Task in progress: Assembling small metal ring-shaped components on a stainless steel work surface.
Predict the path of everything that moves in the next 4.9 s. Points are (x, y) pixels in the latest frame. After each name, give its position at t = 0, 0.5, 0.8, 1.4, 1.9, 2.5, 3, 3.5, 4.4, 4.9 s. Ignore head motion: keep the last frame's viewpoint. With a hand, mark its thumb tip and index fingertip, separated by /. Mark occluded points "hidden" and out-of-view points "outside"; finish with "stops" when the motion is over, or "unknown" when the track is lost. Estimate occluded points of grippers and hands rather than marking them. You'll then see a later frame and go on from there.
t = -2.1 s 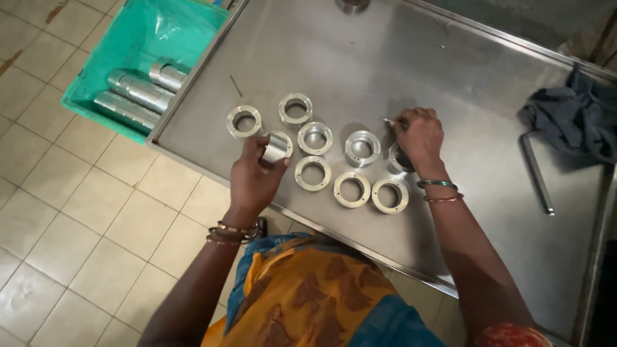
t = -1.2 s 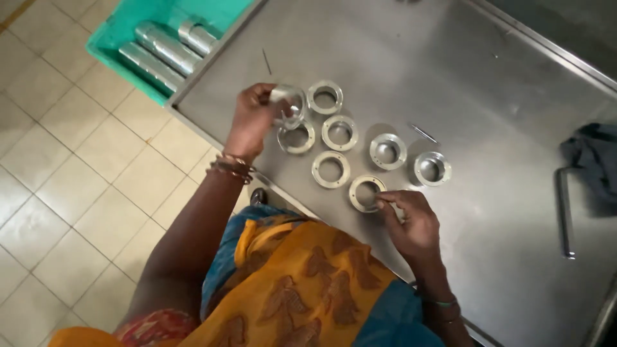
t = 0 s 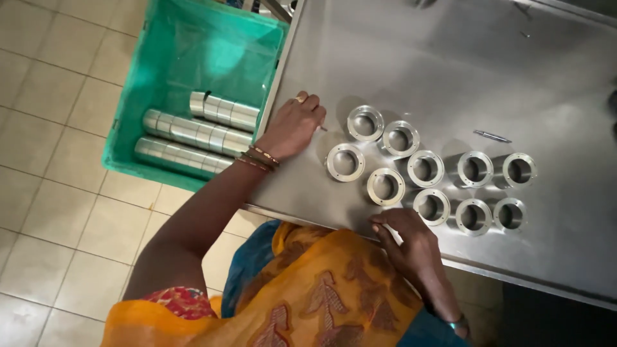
thin metal pin: (323, 128) (348, 173) (356, 172) (373, 170) (367, 160) (347, 167) (344, 172) hidden hidden hidden
left hand: (317, 123)/(319, 120) (342, 157)/(348, 153) (341, 159)/(346, 161) (349, 172)/(350, 170) (307, 150)/(307, 149) stops
right hand: (376, 227)/(376, 218) (354, 186)/(354, 166) (354, 188)/(356, 175) (381, 170)/(383, 168) (377, 158)/(380, 158) (353, 166)/(355, 165) (351, 173)/(355, 170) (354, 143)/(357, 142) (357, 139)/(361, 137) (373, 123)/(380, 120)

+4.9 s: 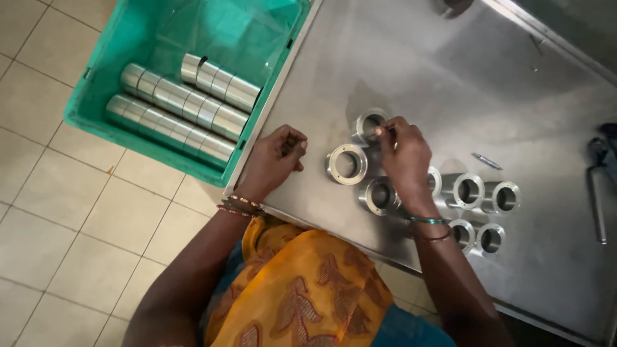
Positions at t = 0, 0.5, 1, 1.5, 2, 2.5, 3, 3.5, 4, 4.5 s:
right hand: (378, 129)/(386, 127) (381, 125)/(383, 123) (382, 103)/(388, 104) (406, 112)/(410, 113) (402, 126)/(408, 126) (397, 128)/(403, 129) (409, 150)/(413, 149) (407, 158)/(410, 158) (424, 129)/(428, 131) (425, 128)/(429, 130)

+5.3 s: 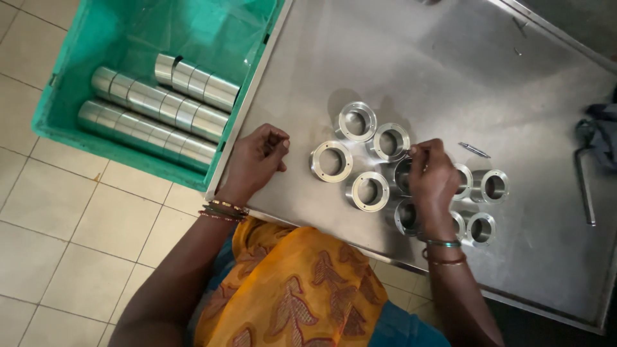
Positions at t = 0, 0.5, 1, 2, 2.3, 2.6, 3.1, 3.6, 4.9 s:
thin metal pin: (406, 151) hidden hidden hidden hidden (422, 189) (407, 190) (392, 190) hidden
left hand: (288, 144)/(286, 142) (387, 229)/(470, 246) unknown
right hand: (415, 147)/(420, 149) (417, 167)/(421, 166) (414, 171)/(419, 169) (435, 158)/(438, 158) (430, 163)/(436, 165) (429, 186)/(435, 185) (429, 191)/(434, 193) (399, 189)/(406, 187) (379, 215)/(381, 213)

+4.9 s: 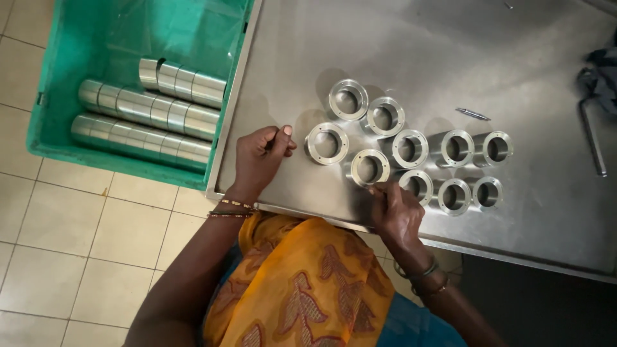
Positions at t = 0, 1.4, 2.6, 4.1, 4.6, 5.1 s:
left hand: (290, 130)/(289, 145) (285, 128)/(285, 144) (286, 127)/(287, 143) (278, 127)/(281, 140) (278, 126)/(281, 139) (273, 121)/(279, 135)
right hand: (377, 189)/(378, 187) (417, 195)/(421, 192) (429, 170)/(435, 173) (434, 195)/(436, 195) (464, 188)/(469, 192) (462, 188)/(471, 184)

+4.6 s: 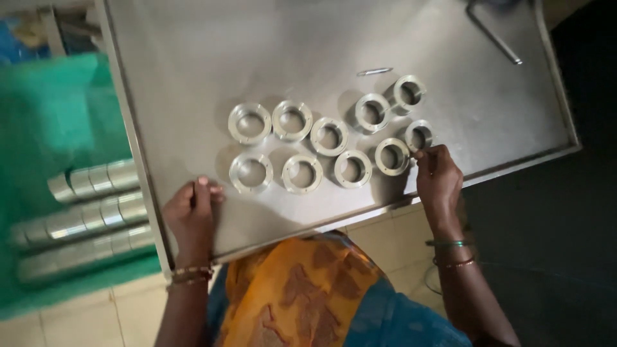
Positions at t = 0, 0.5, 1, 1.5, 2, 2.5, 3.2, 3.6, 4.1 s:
thin metal pin: (412, 154) hidden hidden hidden hidden hidden (433, 150) (431, 152) (415, 147)
left hand: (206, 178)/(216, 187) (202, 175)/(216, 183) (189, 175)/(205, 183) (168, 173)/(188, 183) (165, 172)/(185, 182) stops
right hand: (420, 153)/(427, 155) (418, 154)/(425, 146) (401, 165)/(404, 161) (386, 178)/(391, 175) (389, 146)/(395, 142) (384, 146)/(390, 145) (445, 142)/(443, 142) (444, 143)/(445, 145) (427, 138)/(428, 138)

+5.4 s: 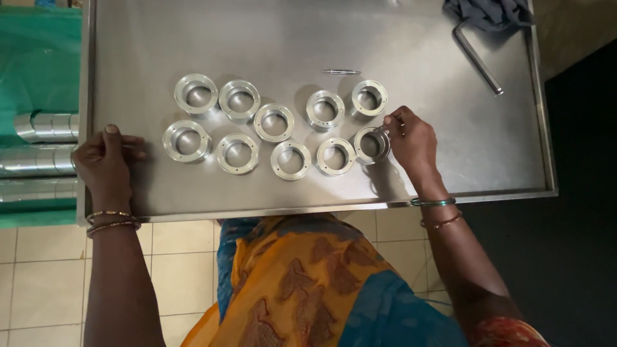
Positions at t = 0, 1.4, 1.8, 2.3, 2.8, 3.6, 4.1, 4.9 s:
thin metal pin: (381, 127) (382, 100) (362, 107) (367, 95) (373, 84) (339, 112) (333, 118) (311, 127)
right hand: (390, 116)/(391, 118) (386, 90)/(391, 92) (369, 98)/(375, 98) (378, 82)/(382, 85) (379, 71)/(384, 76) (348, 102)/(348, 103) (338, 107)/(340, 106) (321, 119)/(324, 116)

